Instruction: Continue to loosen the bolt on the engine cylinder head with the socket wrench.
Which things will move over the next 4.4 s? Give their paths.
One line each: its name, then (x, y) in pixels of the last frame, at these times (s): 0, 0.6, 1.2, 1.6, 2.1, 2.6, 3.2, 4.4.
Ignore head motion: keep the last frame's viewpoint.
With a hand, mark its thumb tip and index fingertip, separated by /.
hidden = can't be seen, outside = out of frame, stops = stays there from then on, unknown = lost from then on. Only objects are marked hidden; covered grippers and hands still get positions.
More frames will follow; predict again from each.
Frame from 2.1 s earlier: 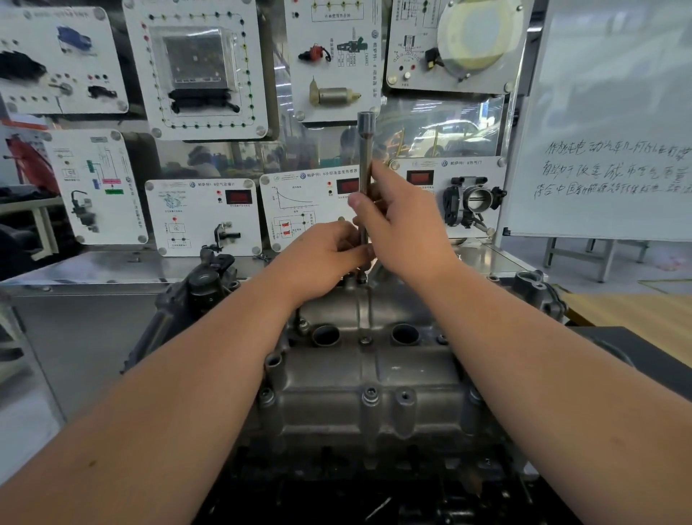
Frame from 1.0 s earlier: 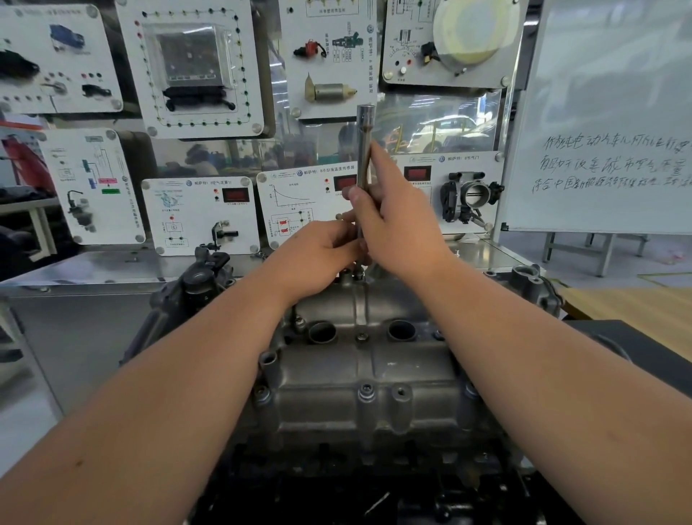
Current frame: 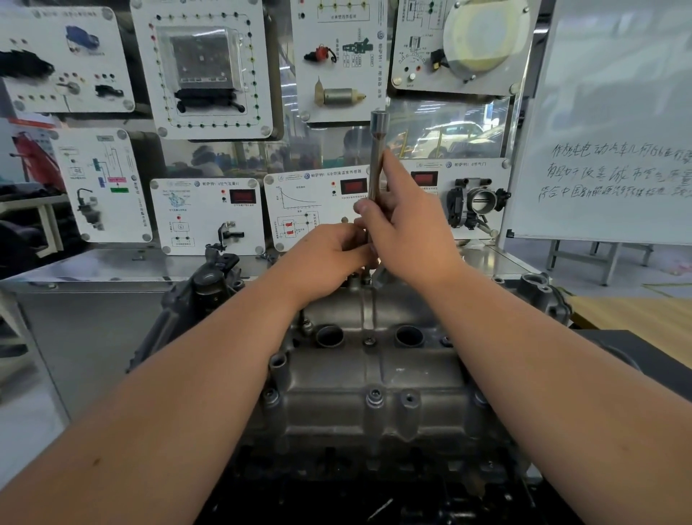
right hand: (364, 200)/(374, 151) (363, 198)/(375, 143) (361, 196)/(376, 145) (359, 196)/(376, 140) (363, 198)/(366, 161) (370, 196)/(375, 163) (361, 198)/(366, 165) (368, 196)/(381, 142)

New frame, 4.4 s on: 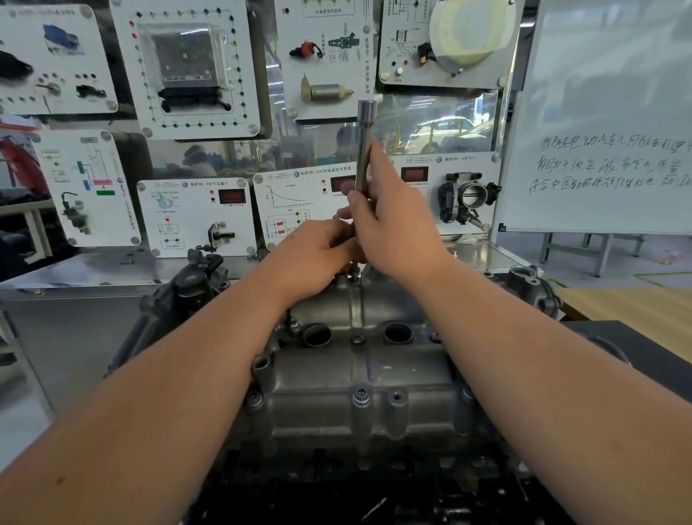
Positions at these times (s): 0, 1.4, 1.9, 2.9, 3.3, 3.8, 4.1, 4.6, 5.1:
right hand: (352, 192)/(365, 137) (352, 191)/(353, 180) (351, 183)/(350, 162) (352, 184)/(373, 124) (355, 183)/(372, 125) (354, 181)/(366, 130) (348, 183)/(354, 147) (354, 183)/(357, 143) (359, 180)/(368, 139)

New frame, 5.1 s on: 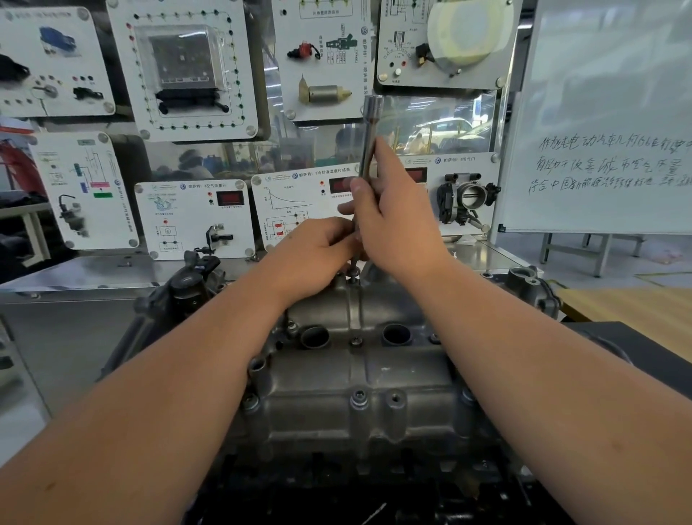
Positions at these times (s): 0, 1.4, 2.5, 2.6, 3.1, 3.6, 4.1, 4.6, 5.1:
silver socket wrench extension bar: (364, 175) (359, 175) (350, 178) (348, 178) (363, 177) (355, 176) stops
left hand: (364, 229)/(366, 249) (365, 237)/(363, 253) (364, 237)/(373, 232) (365, 240)/(373, 232) (368, 236)/(363, 242) (368, 234)/(370, 243) (365, 238)/(360, 241) (365, 237)/(359, 239) (366, 239)/(362, 236)
right hand: (357, 181)/(366, 139) (349, 178)/(358, 144) (335, 189)/(352, 131) (337, 187)/(350, 135) (345, 178)/(359, 146) (345, 180)/(349, 152) (343, 178)/(347, 155) (345, 178)/(350, 175) (341, 178)/(347, 155)

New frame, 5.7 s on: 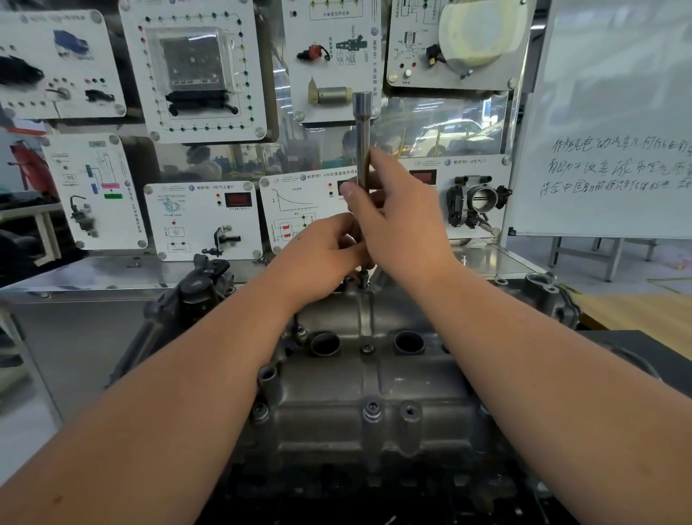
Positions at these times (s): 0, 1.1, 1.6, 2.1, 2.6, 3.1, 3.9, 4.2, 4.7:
left hand: (378, 244)/(378, 238) (372, 245)/(379, 241) (373, 242)/(382, 237) (373, 235)/(381, 245) (376, 237)/(379, 251) (371, 241)/(377, 251) (378, 244)/(373, 248) (376, 241)/(373, 248) (371, 236)/(367, 253)
right hand: (351, 182)/(355, 178) (346, 183)/(355, 153) (347, 181)/(361, 138) (359, 184)/(354, 169) (357, 180)/(359, 157) (354, 182)/(358, 147) (353, 181)/(356, 152) (352, 178)/(378, 127) (352, 181)/(372, 132)

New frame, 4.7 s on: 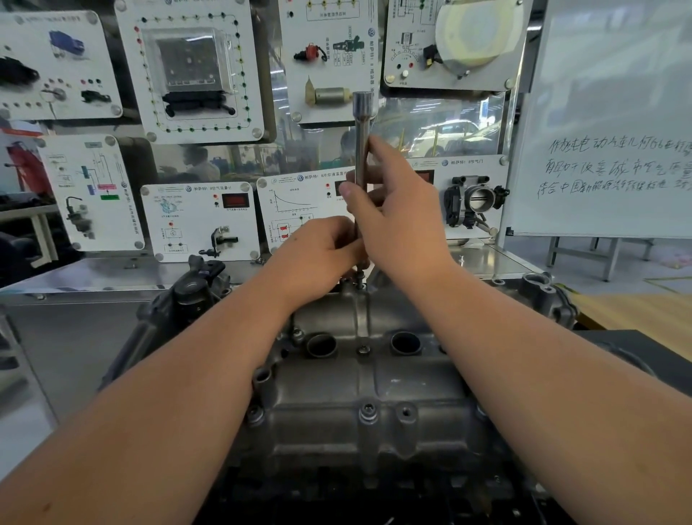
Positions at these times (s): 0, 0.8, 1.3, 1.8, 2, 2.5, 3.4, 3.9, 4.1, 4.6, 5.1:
left hand: (367, 237)/(363, 253) (373, 236)/(374, 245) (371, 241)/(363, 248) (372, 249)/(369, 245) (368, 240)/(377, 248) (369, 239)/(375, 247) (368, 244)/(375, 248) (365, 245)/(380, 245) (365, 244)/(366, 247) (367, 241)/(375, 249) (369, 245)/(377, 251)
right hand: (348, 181)/(367, 132) (347, 182)/(362, 140) (348, 182)/(361, 146) (347, 187)/(349, 158) (354, 184)/(357, 145) (351, 182)/(368, 136) (350, 185)/(371, 128) (345, 181)/(368, 126) (350, 183)/(357, 137) (357, 181)/(356, 153) (355, 180)/(366, 137)

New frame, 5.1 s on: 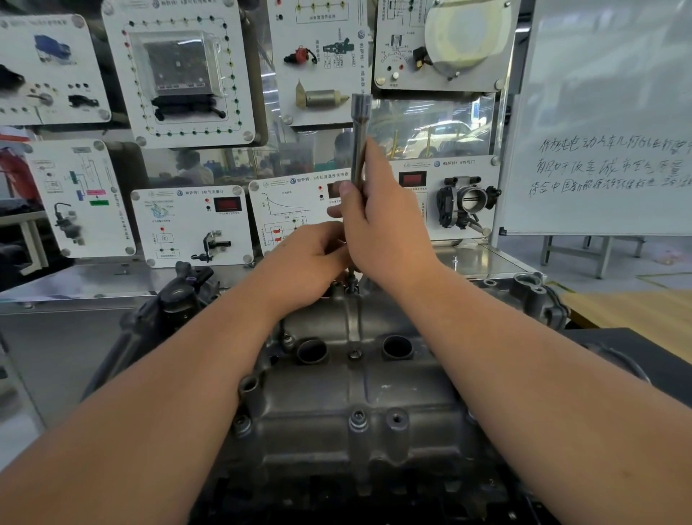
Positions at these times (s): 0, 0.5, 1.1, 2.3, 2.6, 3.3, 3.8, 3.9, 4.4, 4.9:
left hand: (360, 248)/(367, 254) (357, 249)/(368, 247) (353, 245)/(355, 246) (360, 244)/(354, 247) (366, 243)/(372, 247) (362, 242)/(374, 245) (364, 243)/(372, 252) (365, 246)/(378, 248) (365, 248)/(370, 248) (358, 247)/(353, 247)

